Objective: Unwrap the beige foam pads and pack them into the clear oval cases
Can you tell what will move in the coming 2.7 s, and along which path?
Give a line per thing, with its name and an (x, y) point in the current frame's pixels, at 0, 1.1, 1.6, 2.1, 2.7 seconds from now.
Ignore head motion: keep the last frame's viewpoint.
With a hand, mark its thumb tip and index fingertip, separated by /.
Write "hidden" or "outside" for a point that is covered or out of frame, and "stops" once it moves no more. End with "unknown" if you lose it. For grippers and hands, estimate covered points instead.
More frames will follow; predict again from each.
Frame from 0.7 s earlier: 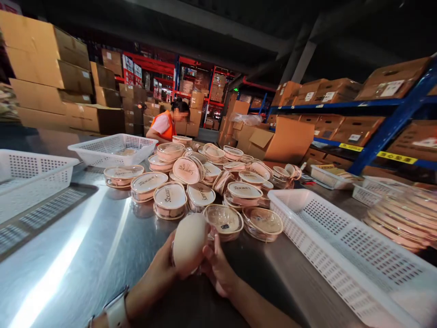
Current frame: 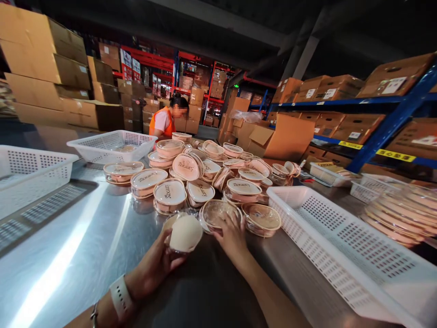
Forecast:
clear oval Sbeauty case: (221, 216) (200, 235) (189, 231) (192, 229) (188, 233)
left hand: (176, 229)/(184, 229) (177, 245)/(178, 213) (170, 255)/(161, 236) (175, 257)/(182, 247) (183, 282)/(201, 266)
right hand: (214, 230)/(211, 216) (228, 225)/(214, 220) (228, 230)/(220, 217) (227, 231)/(222, 215) (204, 234)/(202, 232)

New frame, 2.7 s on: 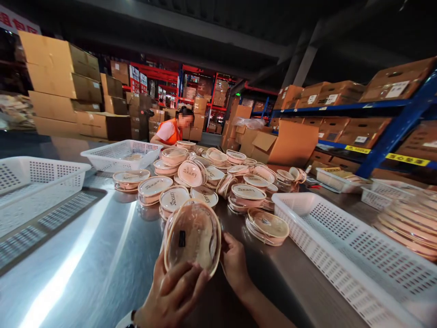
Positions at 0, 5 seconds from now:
clear oval Sbeauty case: (193, 241) (166, 308)
left hand: (190, 290)/(207, 274) outside/(122, 318)
right hand: (209, 242)/(207, 239) outside/(243, 284)

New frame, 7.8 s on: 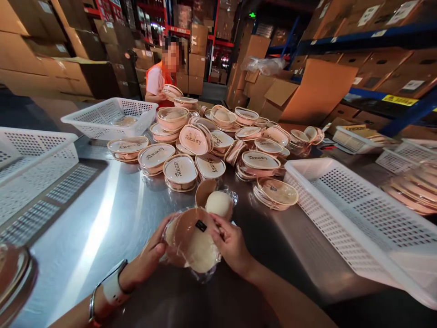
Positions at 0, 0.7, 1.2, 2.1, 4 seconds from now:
beige foam pad with black sticker: (193, 240) (174, 207) (174, 207) (174, 207) (306, 196)
beige foam pad with clear film: hidden (184, 256) (178, 264) (178, 263) hidden
left hand: (167, 240)/(180, 221) (186, 235)/(186, 226) (186, 252)/(195, 228) (188, 250)/(197, 226) (165, 241)/(176, 241)
right hand: (209, 230)/(206, 213) (193, 262)/(197, 269) (202, 269)/(204, 274) (210, 250)/(202, 252) (293, 206)/(347, 211)

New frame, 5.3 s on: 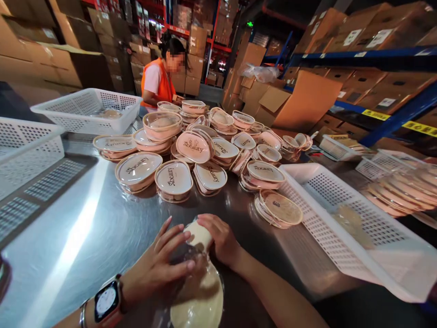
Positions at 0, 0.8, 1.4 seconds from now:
domed beige foam pads in plastic wrap: (198, 255) (179, 253) (173, 261)
small white label: hidden (205, 219) (205, 231)
left hand: (181, 255)/(194, 256) (175, 223)/(169, 209) (151, 235)/(152, 230)
right hand: (204, 232)/(194, 221) (207, 228)/(200, 219) (208, 227)/(205, 229)

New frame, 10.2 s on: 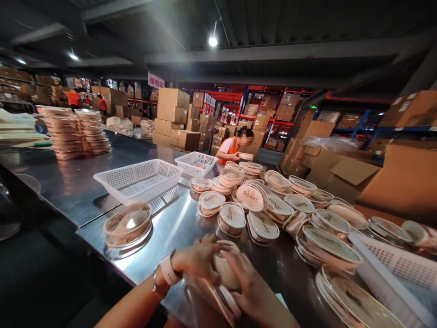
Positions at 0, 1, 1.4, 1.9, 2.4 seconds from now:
clear oval Sbeauty case: (222, 273) (245, 238) (244, 248) (242, 250) (227, 252)

